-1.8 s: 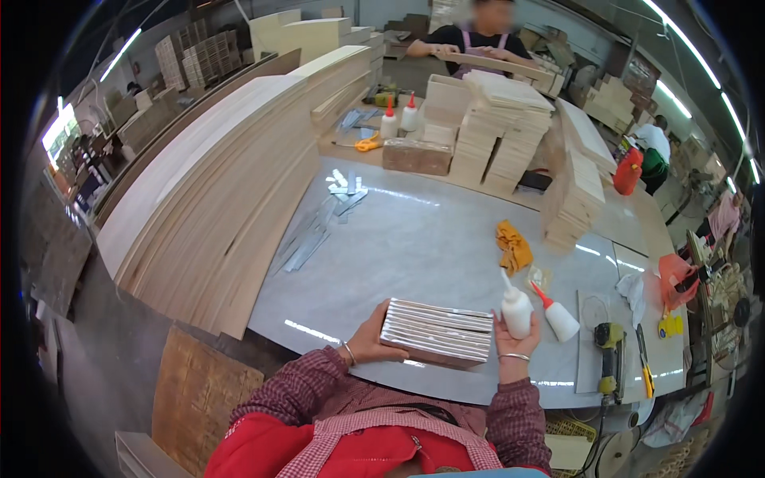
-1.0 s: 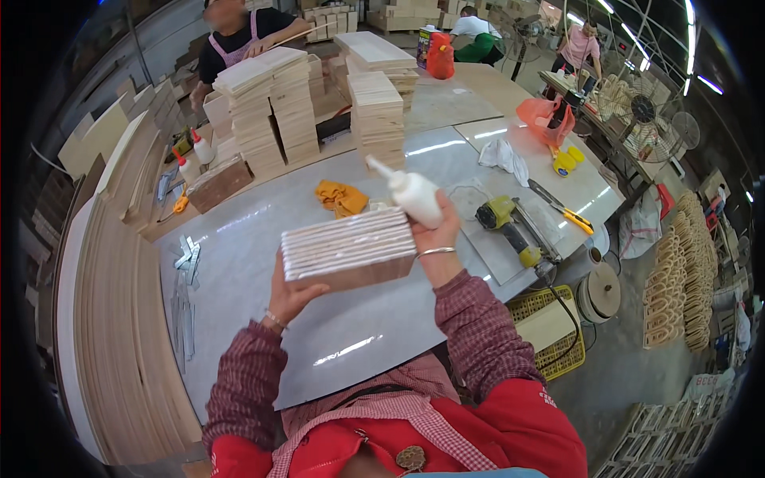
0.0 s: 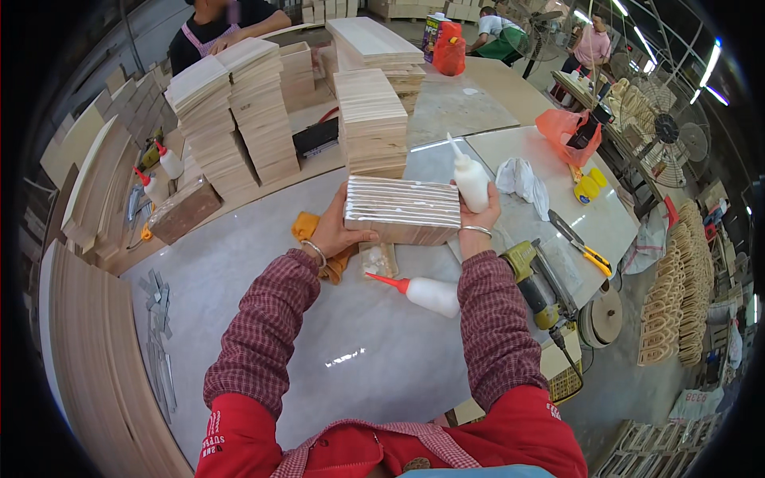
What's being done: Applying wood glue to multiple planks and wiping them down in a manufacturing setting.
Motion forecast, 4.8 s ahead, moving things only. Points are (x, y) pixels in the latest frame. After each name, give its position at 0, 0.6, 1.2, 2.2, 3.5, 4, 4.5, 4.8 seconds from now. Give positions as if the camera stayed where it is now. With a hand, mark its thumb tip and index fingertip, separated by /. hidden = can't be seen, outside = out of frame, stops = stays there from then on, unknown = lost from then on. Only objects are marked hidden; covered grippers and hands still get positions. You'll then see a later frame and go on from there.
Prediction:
bundle of short wooden planks with glued edges: (403, 209) (393, 213) (384, 209) (376, 206) (369, 208) stops
white glue bottle with white nozzle: (470, 180) (460, 179) (447, 167) (442, 175) (312, 363) (322, 395) (442, 437) (426, 422)
orange cloth: (318, 238) (318, 238) (318, 238) (318, 238) (245, 392) (255, 399) (464, 437) (418, 406)
right hand: (491, 183)/(471, 174) (481, 180)/(461, 173) (469, 164)/(450, 161) (462, 171)/(448, 168) (319, 354)/(300, 350) (331, 405)/(333, 380) (437, 444)/(431, 416) (413, 441)/(428, 396)

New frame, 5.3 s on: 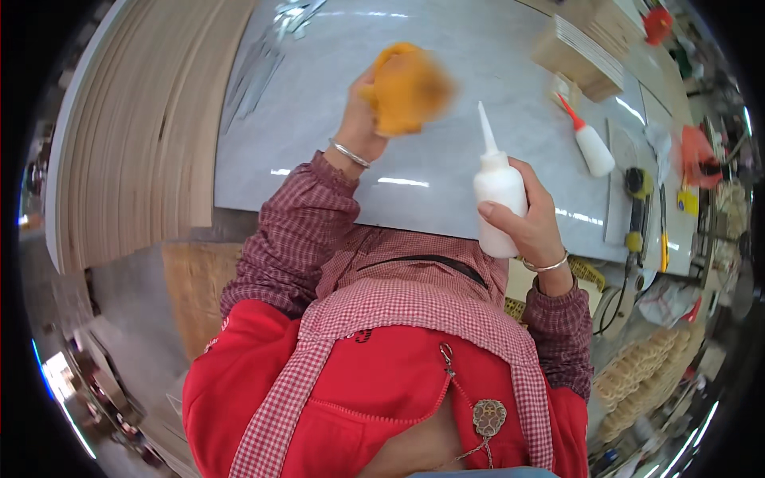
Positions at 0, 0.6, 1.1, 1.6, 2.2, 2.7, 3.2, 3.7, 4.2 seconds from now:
white glue bottle with white nozzle: (500, 201) (419, 190) (465, 209) (475, 193) (468, 192) (484, 215) (476, 209) (475, 214) (470, 209)
orange cloth: (406, 90) (373, 108) (430, 149) (449, 151) (429, 154) (435, 168) (438, 167) (425, 172) (422, 168)
left hand: (435, 81)/(439, 72) (377, 89)/(381, 77) (436, 124)/(439, 119) (453, 119)/(456, 120) (434, 119)/(437, 124) (430, 135)/(433, 132) (437, 140)/(438, 142) (431, 129)/(435, 135) (426, 126)/(431, 130)
right hand: (482, 212)/(497, 169) (409, 184)/(400, 161) (465, 200)/(448, 173) (461, 207)/(479, 173) (459, 205)/(470, 171) (487, 207)/(458, 190) (467, 212)/(459, 190) (473, 210)/(457, 197) (461, 216)/(458, 187)

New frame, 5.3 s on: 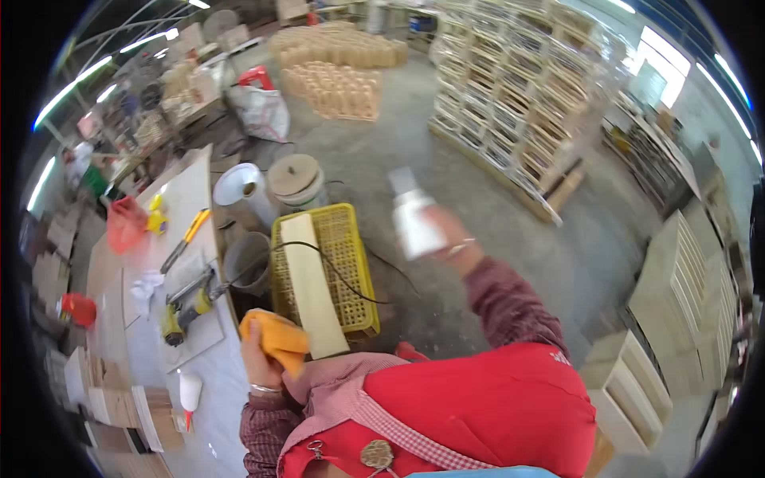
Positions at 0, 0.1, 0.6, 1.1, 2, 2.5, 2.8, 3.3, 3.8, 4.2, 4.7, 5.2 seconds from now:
white glue bottle with white nozzle: (417, 222) (462, 192) (318, 359) (329, 362) (330, 370) (335, 365) (335, 366) (328, 345) (213, 115) (211, 114) (192, 111) (144, 208)
orange cloth: (277, 338) (288, 335) (265, 380) (281, 377) (285, 388) (285, 383) (286, 383) (279, 388) (283, 385) (288, 379) (296, 385) (276, 384)
left hand: (253, 322)/(263, 318) (265, 326)/(275, 321) (259, 374)/(254, 367) (274, 369)/(266, 364) (271, 376)/(267, 374) (274, 373)/(269, 370) (275, 373)/(269, 369) (259, 379)/(259, 375) (262, 381)/(262, 377) (275, 378)/(274, 375) (276, 377)/(275, 373) (253, 381)/(253, 375)
right hand: (428, 220)/(413, 208) (463, 214)/(467, 182) (311, 361)/(301, 361) (321, 369)/(313, 365) (323, 378)/(314, 375) (327, 372)/(317, 371) (326, 373)/(318, 372) (312, 343)/(309, 343) (199, 95)/(209, 99) (219, 137)/(225, 129) (178, 112)/(192, 110) (148, 228)/(142, 209)

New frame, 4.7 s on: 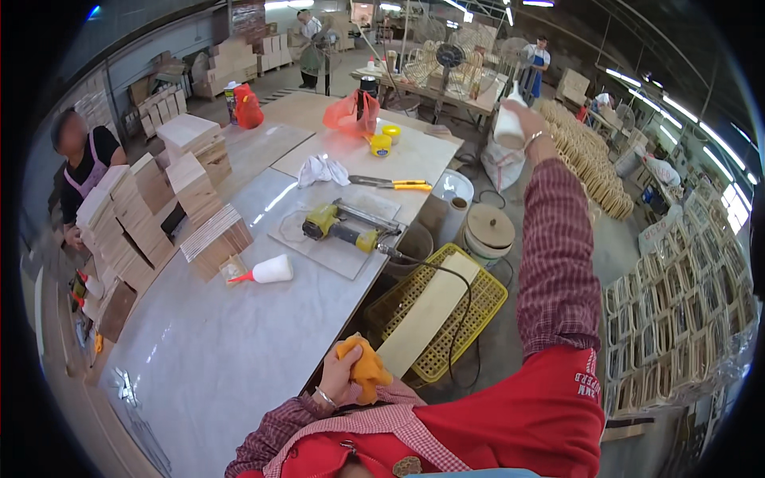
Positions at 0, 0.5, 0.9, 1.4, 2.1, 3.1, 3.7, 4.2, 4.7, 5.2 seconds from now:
white glue bottle with white nozzle: (510, 122) (427, 141) (388, 367) (389, 376) (413, 387) (418, 389) (413, 388) stops
orange cloth: (365, 367) (354, 351) (342, 330) (345, 344) (361, 364) (366, 365) stops
left hand: (360, 346)/(359, 343) (343, 330)/(345, 326) (330, 319)/(329, 310) (344, 335)/(339, 326) (359, 364)/(362, 351) (363, 362)/(364, 350) (362, 359)/(362, 349) (365, 366)/(363, 354) stops
right hand: (505, 111)/(507, 118) (417, 159)/(422, 139) (377, 364)/(371, 353) (379, 373)/(367, 363) (404, 385)/(393, 382) (411, 386)/(396, 382) (404, 387)/(394, 381) (397, 400)/(399, 382) stops

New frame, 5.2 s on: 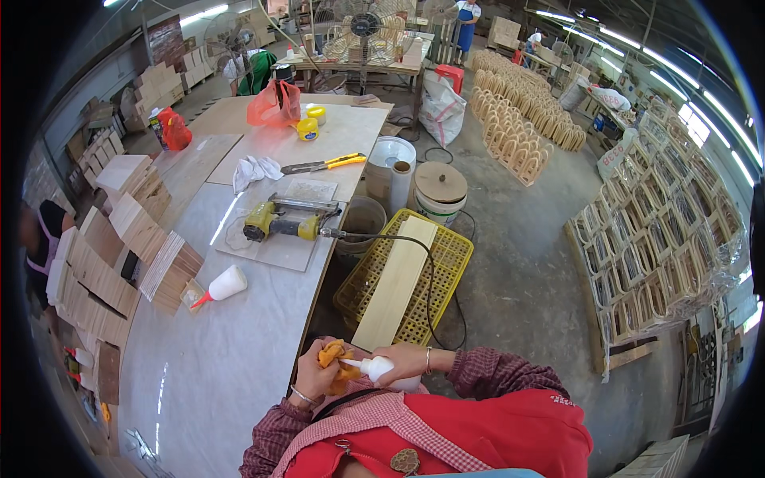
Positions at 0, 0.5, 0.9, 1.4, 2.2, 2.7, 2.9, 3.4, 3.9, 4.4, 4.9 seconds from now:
white glue bottle with white nozzle: (387, 372) (389, 370) (391, 369) (391, 370) (394, 369) (395, 370) (392, 368) (390, 369) (396, 373) (409, 355) (414, 357)
orange cloth: (338, 361) (339, 362) (340, 364) (342, 367) (341, 364) (342, 361) (340, 363) (342, 365) (348, 360) (377, 343) (377, 350)
left hand: (335, 365)/(335, 348) (335, 363)/(336, 348) (336, 362)/(337, 347) (341, 367)/(342, 354) (338, 366)/(340, 350) (341, 365)/(340, 350) (339, 362)/(339, 348) (339, 366)/(342, 350) (344, 358)/(349, 345) (376, 329)/(380, 323) (376, 328)/(377, 326)

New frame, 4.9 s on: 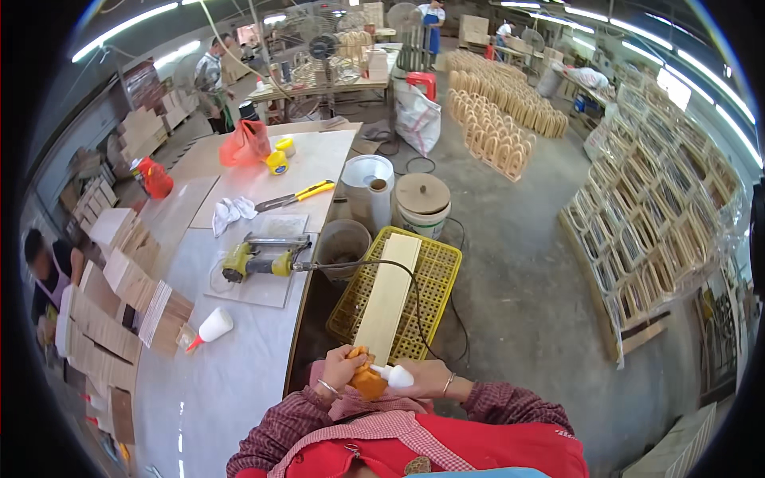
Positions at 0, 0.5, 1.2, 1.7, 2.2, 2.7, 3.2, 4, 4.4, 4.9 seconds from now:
white glue bottle with white nozzle: (403, 379) (403, 386) (472, 378) (398, 396) (403, 392) (545, 236) (384, 391) (394, 397) (401, 396) (402, 396)
orange cloth: (365, 375) (367, 385) (362, 376) (360, 376) (353, 380) (355, 387) (338, 368) (349, 384) (357, 386) (350, 388)
left hand: (361, 354)/(362, 351) (361, 362)/(364, 360) (343, 358)/(350, 353) (352, 366)/(356, 361) (334, 360)/(342, 361) (333, 365)/(339, 364) (319, 365)/(323, 358) (345, 365)/(350, 366) (347, 359)/(354, 363) (353, 370)/(356, 367)
right hand: (394, 392)/(401, 370) (399, 399)/(404, 380) (439, 377)/(438, 374) (386, 396)/(383, 389) (397, 385)/(396, 379) (511, 261)/(521, 247) (371, 389)/(373, 379) (387, 389)/(379, 391) (393, 401)/(386, 388) (390, 395)/(390, 388)

